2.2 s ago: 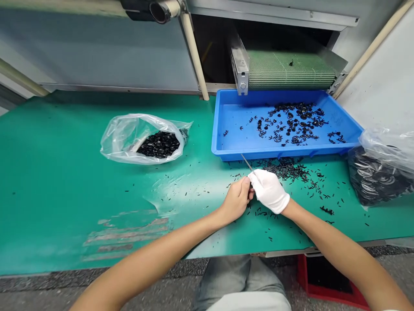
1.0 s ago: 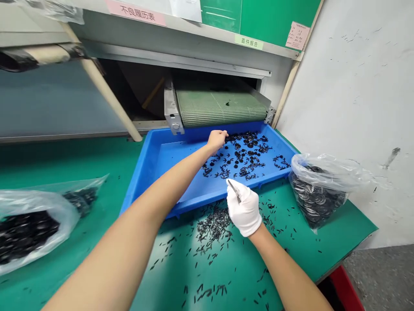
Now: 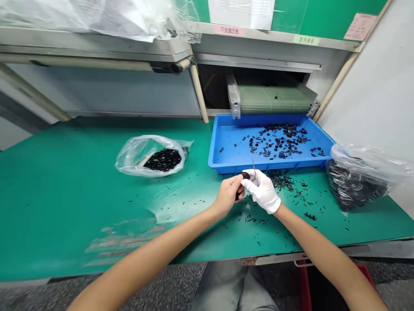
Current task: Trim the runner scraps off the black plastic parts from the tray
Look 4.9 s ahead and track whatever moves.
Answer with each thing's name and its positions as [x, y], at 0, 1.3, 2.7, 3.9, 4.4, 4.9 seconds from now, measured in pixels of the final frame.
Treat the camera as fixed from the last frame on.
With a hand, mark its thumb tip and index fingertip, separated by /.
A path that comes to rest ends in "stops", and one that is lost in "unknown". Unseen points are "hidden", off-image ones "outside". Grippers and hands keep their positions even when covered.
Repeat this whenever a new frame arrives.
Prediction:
thin metal trimming knife: [254, 174] [254, 174] [279, 160] [254, 171] [257, 171] [278, 162]
stack of black plastic parts: [241, 184] [219, 183] [256, 142] [243, 188] [223, 182] [269, 128]
left hand: [245, 177]/[238, 193] [222, 178]/[218, 179] [261, 138]/[256, 146] [244, 185]/[241, 198] [228, 178]/[225, 177] [276, 125]/[273, 127]
right hand: [241, 182]/[243, 175] [249, 175]/[244, 174] [265, 160]/[266, 151] [246, 173]/[248, 184] [252, 172]/[255, 178] [273, 158]/[269, 153]

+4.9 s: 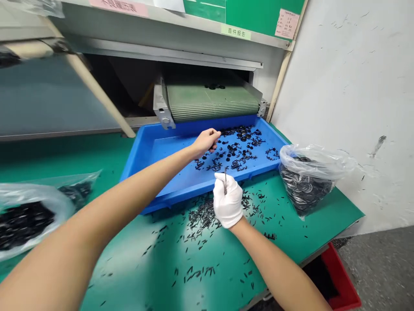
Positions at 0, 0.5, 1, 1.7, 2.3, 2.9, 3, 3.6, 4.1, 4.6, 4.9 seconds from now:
thin metal trimming knife: [226, 185] [227, 183] [214, 186] [190, 207] [180, 225] [180, 226] [176, 231] [191, 211] [216, 191] [219, 190] [221, 187]
stack of black plastic parts: [214, 140] [196, 163] [162, 208] [143, 259] [153, 263] [162, 258] [164, 258] [135, 257] [185, 157] hidden hidden
left hand: [222, 135]/[219, 138] [243, 144]/[243, 143] [182, 188]/[177, 200] [158, 230]/[158, 245] [162, 237]/[170, 248] [166, 243]/[172, 261] [168, 244]/[173, 261] [144, 245]/[137, 251] [197, 143]/[191, 155] [248, 141]/[245, 139] [239, 143]/[237, 143]
right hand: [217, 183]/[214, 175] [220, 179]/[215, 173] [200, 195]/[199, 180] [175, 215]/[187, 214] [165, 246]/[170, 232] [169, 241]/[172, 242] [169, 242]/[175, 247] [183, 222]/[189, 225] [204, 191]/[199, 188] [211, 187]/[206, 177] [214, 184]/[209, 175]

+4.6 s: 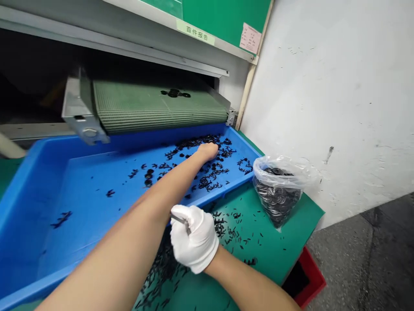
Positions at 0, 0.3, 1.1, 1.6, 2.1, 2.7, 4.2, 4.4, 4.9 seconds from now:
thin metal trimming knife: [186, 224] [189, 221] [197, 211] [198, 211] [157, 260] outside [144, 278] [149, 263] [158, 249]
stack of black plastic parts: hidden hidden hidden hidden [116, 281] outside outside outside [249, 180]
left hand: [219, 153]/[216, 151] [209, 157]/[207, 157] [198, 152]/[196, 153] [214, 153]/[209, 153] [124, 253]/[118, 278] outside outside outside [262, 157]/[254, 169]
right hand: [174, 222]/[166, 211] [179, 220]/[171, 208] [187, 210]/[181, 201] [189, 207]/[183, 199] [119, 290]/[138, 247] outside [125, 307]/[132, 304] [134, 280]/[139, 282] [143, 262]/[144, 264]

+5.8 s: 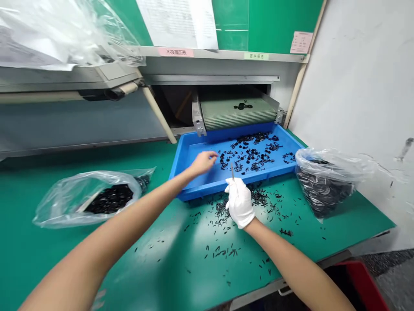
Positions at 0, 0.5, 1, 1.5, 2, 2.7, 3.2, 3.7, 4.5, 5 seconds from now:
thin metal trimming knife: [234, 179] [233, 183] [211, 206] [193, 230] [210, 217] [211, 224] [207, 236] [207, 235] [217, 240] [212, 223]
small black plastic caps: hidden [220, 161] [190, 233] [179, 231] [177, 231] [180, 229] [179, 234] [177, 232] [178, 233] [165, 231]
left hand: [216, 155]/[219, 155] [221, 161]/[221, 160] [189, 236]/[191, 230] [177, 237]/[181, 229] [177, 235]/[180, 226] [178, 232]/[183, 226] [178, 237]/[186, 232] [176, 235]/[184, 233] [180, 236]/[185, 234] [166, 230]/[170, 235]
right hand: [232, 183]/[224, 185] [230, 182]/[225, 182] [210, 209]/[203, 205] [198, 238]/[181, 226] [207, 217]/[205, 219] [204, 215]/[200, 217] [203, 234]/[197, 226] [204, 234]/[197, 226] [208, 238]/[200, 230] [206, 206]/[203, 212]

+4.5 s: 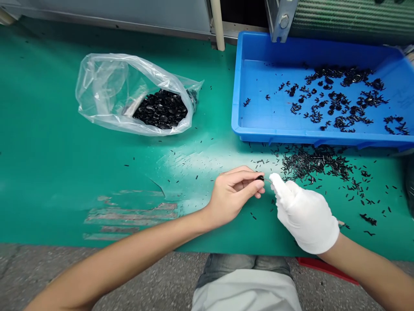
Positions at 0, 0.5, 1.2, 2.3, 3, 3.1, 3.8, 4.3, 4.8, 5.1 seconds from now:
thin metal trimming knife: [298, 199] [310, 183] [334, 163] [292, 188] [307, 199] [304, 204] [313, 189] [331, 167] [326, 166] [339, 164]
small black plastic caps: [260, 178] [248, 171] [292, 84] [271, 187] [254, 183] [253, 184] [258, 168] [319, 65] [313, 87] [310, 99]
left hand: [268, 184]/[267, 181] [253, 172]/[251, 177] [294, 94]/[290, 90] [277, 193]/[272, 194] [265, 188]/[263, 186] [264, 188]/[262, 188] [263, 171]/[257, 171] [321, 58]/[319, 67] [307, 100]/[303, 97] [313, 102]/[306, 109]
right hand: [283, 191]/[270, 178] [305, 157]/[292, 163] [344, 133]/[323, 135] [281, 190]/[272, 190] [287, 190]/[275, 174] [285, 192]/[273, 176] [307, 155]/[293, 160] [341, 137]/[324, 138] [336, 134]/[317, 136] [341, 135]/[327, 126]

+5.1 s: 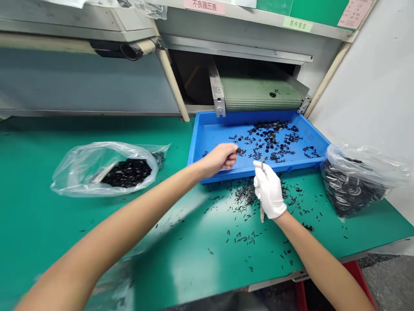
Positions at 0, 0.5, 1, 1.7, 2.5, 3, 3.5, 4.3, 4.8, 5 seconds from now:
thin metal trimming knife: [262, 190] [234, 217] [230, 215] [231, 219] [230, 219] [233, 215] [244, 221] [230, 222] [222, 227] [222, 229]
small black plastic caps: [237, 151] [216, 221] [218, 216] [218, 221] [218, 222] [203, 221] [203, 224] [195, 223] [197, 237] [199, 239]
left hand: [239, 152]/[236, 157] [219, 207]/[216, 226] [216, 206]/[215, 227] [217, 220]/[214, 234] [219, 225]/[217, 237] [209, 222]/[214, 229] [209, 224]/[213, 231] [198, 218]/[198, 232] [202, 233]/[196, 247] [204, 239]/[200, 249]
right hand: [254, 171]/[251, 166] [220, 222]/[220, 226] [220, 218]/[220, 223] [221, 224]/[220, 228] [222, 225]/[212, 219] [230, 221]/[214, 212] [231, 222]/[218, 211] [219, 215]/[215, 220] [210, 243]/[204, 234] [210, 244]/[205, 235]

